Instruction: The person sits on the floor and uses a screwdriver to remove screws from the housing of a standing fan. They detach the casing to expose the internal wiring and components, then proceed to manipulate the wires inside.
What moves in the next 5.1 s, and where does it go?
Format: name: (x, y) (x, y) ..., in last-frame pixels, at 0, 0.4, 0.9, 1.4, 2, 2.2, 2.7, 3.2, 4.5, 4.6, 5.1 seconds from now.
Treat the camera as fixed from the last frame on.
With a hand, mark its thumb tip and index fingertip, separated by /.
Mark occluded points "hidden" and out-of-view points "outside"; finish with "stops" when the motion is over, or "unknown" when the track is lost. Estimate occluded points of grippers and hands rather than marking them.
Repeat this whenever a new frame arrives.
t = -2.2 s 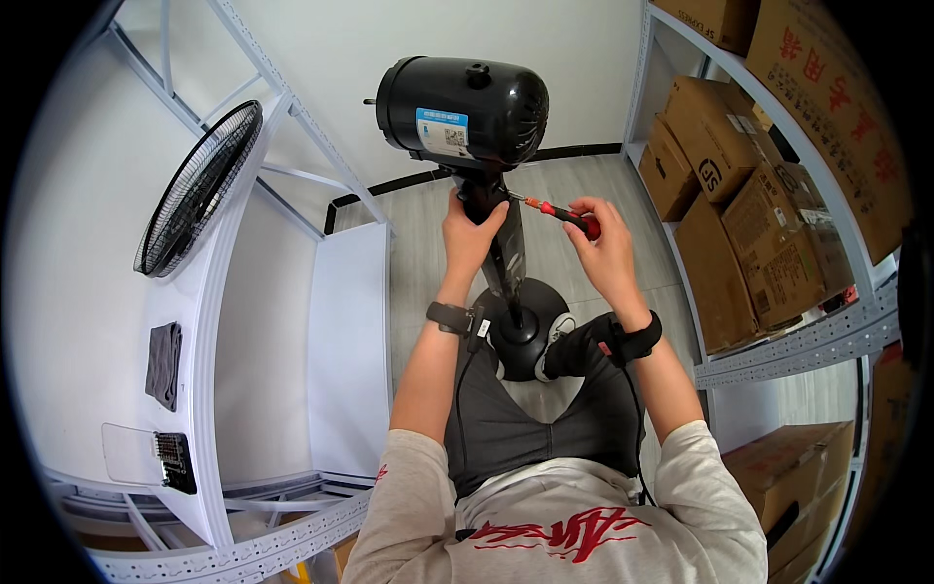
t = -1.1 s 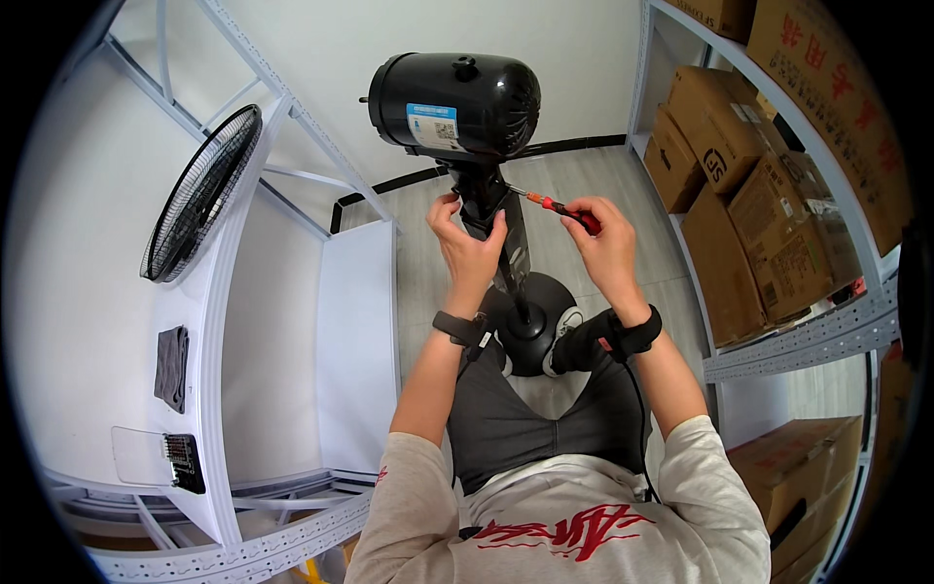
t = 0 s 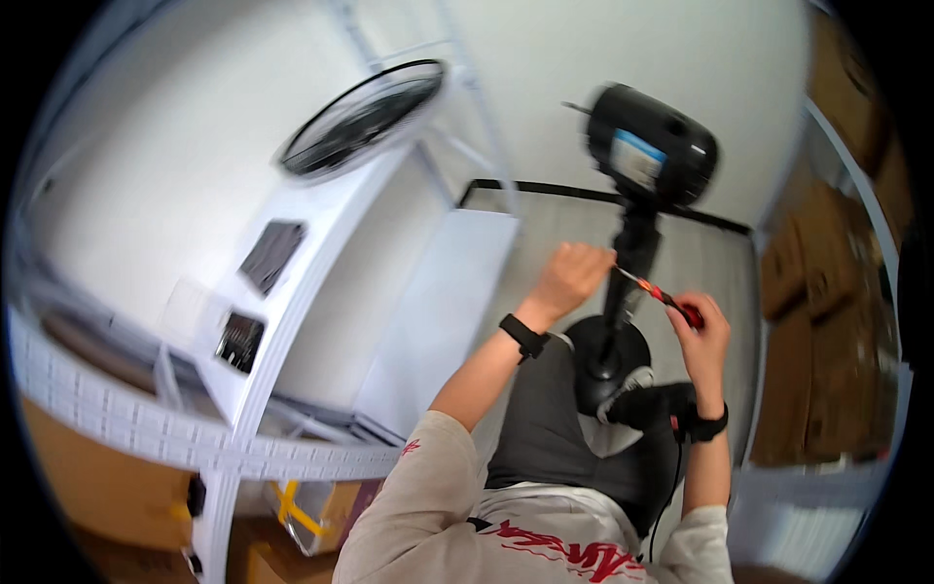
red and black screwdriver: (660, 295) (538, 287) (483, 275) (504, 287) (628, 283) (663, 295) (654, 330) (648, 319) stops
small metal screw: (613, 264) (479, 280) (312, 272) (294, 276) hidden hidden hidden hidden hidden hidden hidden
left hand: (602, 269)/(610, 254) (471, 287)/(472, 277) (311, 276)/(308, 275) (301, 276)/(292, 277) (383, 262)/(368, 254) (547, 273)/(536, 248) (626, 298)/(606, 256) (630, 295)/(611, 275) stops
right hand: (675, 310)/(681, 303) (560, 296)/(563, 287) (501, 276)/(500, 268) (522, 289)/(521, 281) (655, 287)/(639, 286) (679, 311)/(669, 306) (661, 341)/(661, 336) (656, 327)/(653, 324) stops

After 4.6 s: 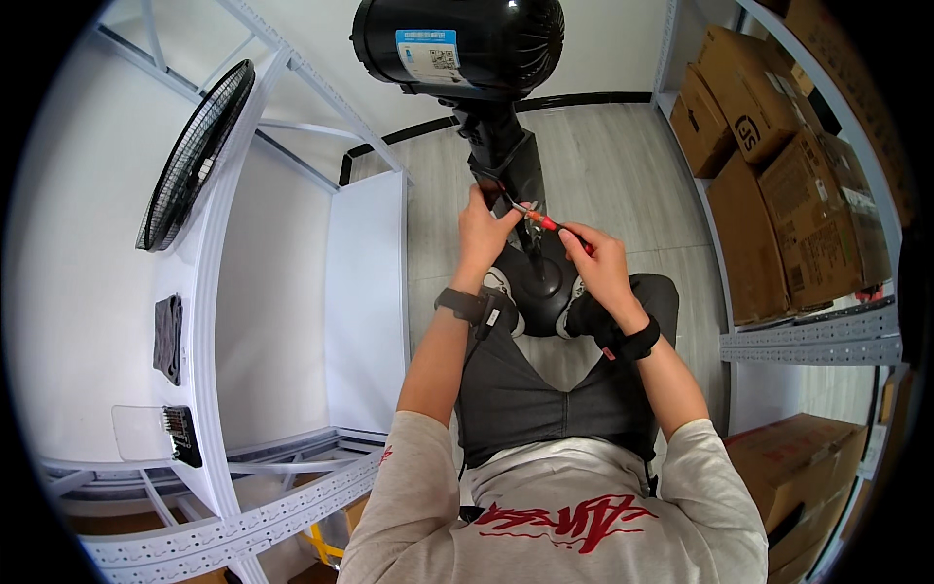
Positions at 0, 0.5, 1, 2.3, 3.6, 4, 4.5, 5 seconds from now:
red and black screwdriver: (552, 225) (552, 223) (550, 224) (554, 228) (550, 232) (558, 230) (567, 247) (577, 197)
left hand: (524, 205)/(494, 190) (526, 206)/(494, 190) (525, 205)/(492, 192) (525, 204)/(494, 189) (526, 203)/(494, 188) (502, 217)/(480, 200) (510, 213)/(520, 212) (493, 217)/(493, 211)
right hand: (565, 235)/(565, 227) (566, 231)/(567, 224) (564, 237)/(564, 220) (570, 231)/(567, 237) (561, 237)/(561, 236) (570, 243)/(571, 233) (579, 259)/(581, 250) (591, 211)/(592, 204)

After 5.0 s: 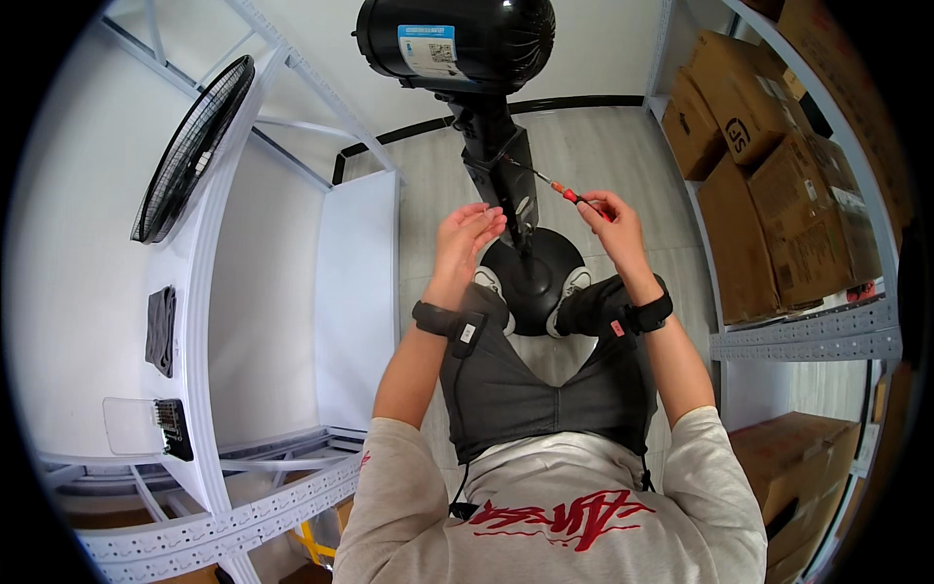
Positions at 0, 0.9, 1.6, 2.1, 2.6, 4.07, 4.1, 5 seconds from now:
left hand: (487, 213)/(487, 207) (528, 233)/(535, 219) (461, 208)/(466, 195) (497, 205)/(491, 187) (510, 193)/(496, 186) stops
right hand: (583, 207)/(584, 201) (575, 189)/(574, 187) (584, 185)/(569, 204) stops

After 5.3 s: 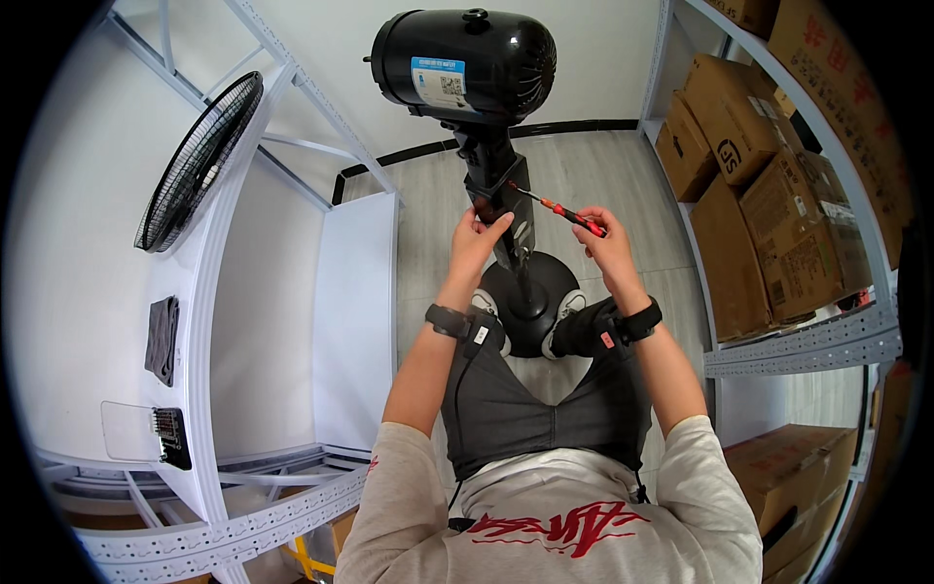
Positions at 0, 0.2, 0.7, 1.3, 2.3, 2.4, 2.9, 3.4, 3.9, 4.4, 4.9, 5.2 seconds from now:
red and black screwdriver: (562, 212) (558, 215) (558, 211) (574, 225) (523, 263) (528, 261) (551, 266) (544, 268) (536, 268) stops
small metal screw: hidden hidden (510, 184) (529, 199) (476, 255) hidden hidden hidden hidden hidden hidden hidden
left hand: (509, 216)/(495, 209) (507, 217)/(494, 210) (528, 243)/(528, 248) (524, 215)/(535, 212) (466, 248)/(481, 250) (460, 249)/(473, 250) (475, 257)/(481, 248) (496, 256)/(492, 234) (501, 255)/(495, 235) stops
right hand: (580, 213)/(577, 215) (571, 223)/(570, 225) (572, 225)/(572, 218) (587, 241)/(587, 226) (541, 272)/(538, 262) (546, 269)/(544, 258) (564, 273)/(564, 268) (557, 273)/(555, 269) (547, 274)/(541, 280) stops

